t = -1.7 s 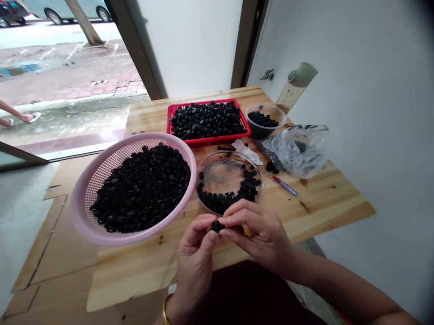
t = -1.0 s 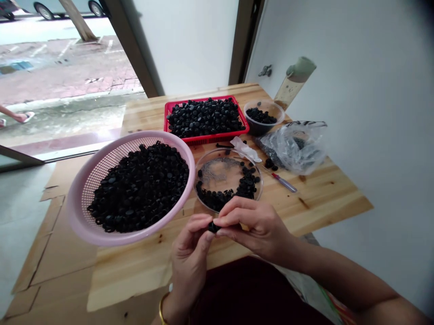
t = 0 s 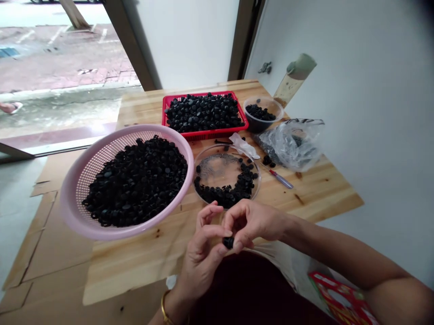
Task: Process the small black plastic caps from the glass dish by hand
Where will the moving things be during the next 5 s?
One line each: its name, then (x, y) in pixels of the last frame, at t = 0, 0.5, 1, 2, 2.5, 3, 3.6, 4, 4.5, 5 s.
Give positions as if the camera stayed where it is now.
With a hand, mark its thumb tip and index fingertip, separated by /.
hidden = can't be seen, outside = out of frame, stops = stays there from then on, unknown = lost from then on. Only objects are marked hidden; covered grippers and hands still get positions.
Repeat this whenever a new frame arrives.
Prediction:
black plastic cap: (228, 242) (225, 229) hidden hidden hidden hidden hidden hidden hidden hidden
small black plastic insert: hidden hidden hidden (264, 156) (268, 167) (268, 171) (261, 170) (263, 172) (256, 181) (253, 184)
left hand: (224, 244)/(231, 239) (221, 231)/(227, 222) (204, 221)/(210, 205) (218, 158)/(216, 160) (220, 158)/(222, 156) unknown
right hand: (233, 256)/(229, 240) (228, 240)/(224, 232) (218, 124)/(211, 111) (265, 160)/(263, 158) (273, 170)/(263, 166) (272, 174)/(263, 171) (267, 172)/(259, 168) (266, 174)/(258, 171) (259, 185)/(252, 178) (256, 189)/(250, 181)

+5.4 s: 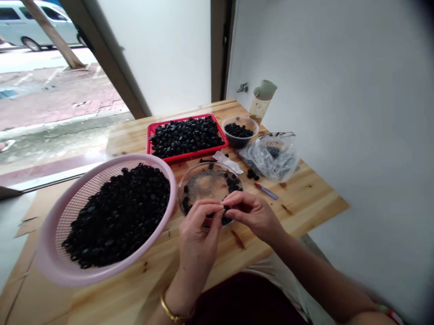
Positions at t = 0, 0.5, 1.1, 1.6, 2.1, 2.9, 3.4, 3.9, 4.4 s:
small black plastic insert: (225, 209) (217, 211) (208, 222) (211, 229) (210, 226) (210, 226) (206, 233) (204, 239) (218, 253)
black plastic cap: hidden hidden (154, 231) (199, 229) (199, 226) (199, 229) (201, 233) (200, 239) (214, 254)
left hand: (222, 211)/(227, 212) (174, 221)/(176, 202) (152, 234)/(155, 234) (196, 234)/(200, 228) (199, 231)/(200, 223) (198, 233)/(199, 224) (200, 240)/(197, 228) (201, 244)/(202, 235) (212, 256)/(217, 248)
right hand: (226, 215)/(224, 207) (216, 216)/(216, 209) (207, 225)/(205, 220) (209, 234)/(204, 227) (211, 231)/(207, 224) (210, 231)/(209, 225) (207, 237)/(201, 232) (204, 247)/(201, 242) (220, 275)/(214, 244)

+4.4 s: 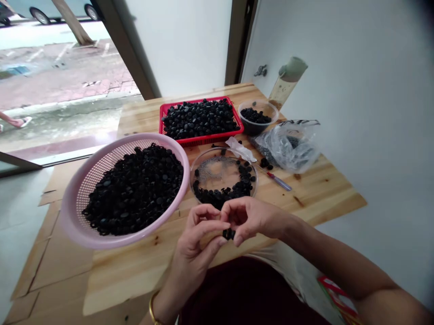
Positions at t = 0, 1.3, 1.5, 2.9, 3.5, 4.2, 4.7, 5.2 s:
small black plastic insert: hidden hidden hidden (256, 183) (246, 194) (227, 203) stops
black plastic cap: hidden hidden hidden hidden hidden hidden (175, 197) (215, 205)
left hand: (224, 236)/(231, 228) (217, 224)/(224, 210) (209, 217)/(217, 207) (241, 176)/(240, 176) (237, 193)/(237, 192) (155, 203)/(165, 200) (170, 199)/(171, 193) (215, 210)/(216, 198)
right hand: (234, 253)/(226, 225) (207, 129)/(205, 121) (213, 140)/(207, 135) (255, 188)/(256, 182) (247, 199)/(240, 193) (226, 204)/(222, 199) (225, 204)/(218, 198) (228, 211)/(220, 204)

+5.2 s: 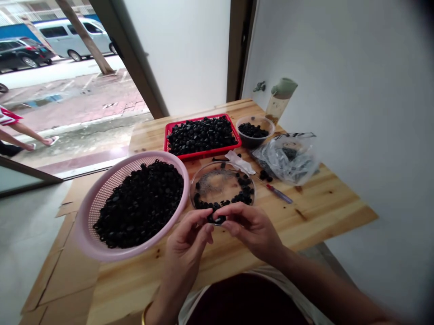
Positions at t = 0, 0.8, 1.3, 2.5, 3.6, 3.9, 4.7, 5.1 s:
small black plastic insert: (220, 219) (226, 217) (218, 219) (219, 226) (216, 228) (216, 228) (223, 225) (223, 222)
black plastic cap: (211, 218) (215, 218) (213, 219) (215, 227) stops
left hand: (210, 223)/(211, 212) (215, 221)/(215, 213) (213, 221)/(214, 213) (214, 231)/(215, 223) (212, 231)/(211, 222) (212, 231)/(212, 223) (215, 231)/(215, 222) (214, 230)/(215, 221)
right hand: (221, 225)/(215, 218) (226, 222)/(227, 212) (221, 226)/(216, 219) (220, 231)/(219, 228) (215, 231)/(214, 229) (215, 232)/(215, 228) (223, 229)/(223, 222) (223, 225)/(223, 220)

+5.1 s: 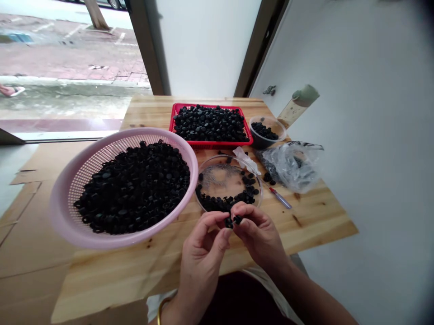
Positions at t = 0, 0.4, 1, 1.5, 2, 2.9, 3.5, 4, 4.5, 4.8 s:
small black plastic insert: (237, 219) (234, 220) (252, 208) (242, 222) (233, 228) (226, 233) (230, 242) hidden hidden hidden
black plastic cap: (229, 223) (220, 225) (219, 225) (221, 229) (222, 230) (222, 233) (228, 242) (228, 249) (232, 255) (225, 244)
left hand: (229, 227)/(230, 217) (217, 228)/(217, 218) (218, 230)/(216, 219) (220, 231)/(219, 222) (222, 235)/(219, 225) (217, 238)/(218, 230) (221, 246)/(229, 237) (219, 250)/(231, 243) (222, 254)/(235, 249) (218, 246)/(227, 238)
right hand: (239, 222)/(235, 216) (234, 225)/(234, 219) (259, 208)/(248, 207) (242, 225)/(239, 220) (233, 233)/(231, 227) (229, 240)/(225, 233) (235, 253)/(229, 228) (235, 257)/(228, 246) (237, 268)/(234, 251) (229, 253)/(222, 249)

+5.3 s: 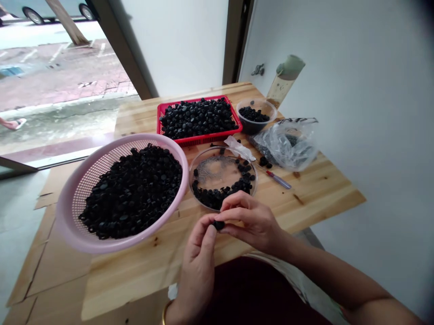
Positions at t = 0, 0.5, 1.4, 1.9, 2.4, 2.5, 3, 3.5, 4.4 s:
red-handled small screwdriver: (279, 179) (279, 179) (286, 179) (290, 178) (254, 223) (254, 223) (252, 227) (250, 237) (233, 232)
black plastic cap: (218, 225) (218, 231) (216, 215) (207, 207) (216, 214) (218, 215) (218, 219) (218, 223) (212, 213)
left hand: (211, 226)/(216, 218) (210, 224)/(229, 221) (216, 207)/(223, 223) (211, 200)/(212, 214) (210, 207)/(223, 218) (211, 208)/(224, 219) (215, 214)/(228, 223) (213, 223)/(227, 228) (204, 206)/(223, 216)
right hand: (223, 229)/(214, 222) (222, 238)/(214, 227) (269, 183)/(255, 181) (286, 182)/(277, 176) (257, 229)/(235, 224) (256, 229)/(233, 225) (254, 233)/(233, 234) (252, 243)/(231, 244) (235, 239)/(219, 227)

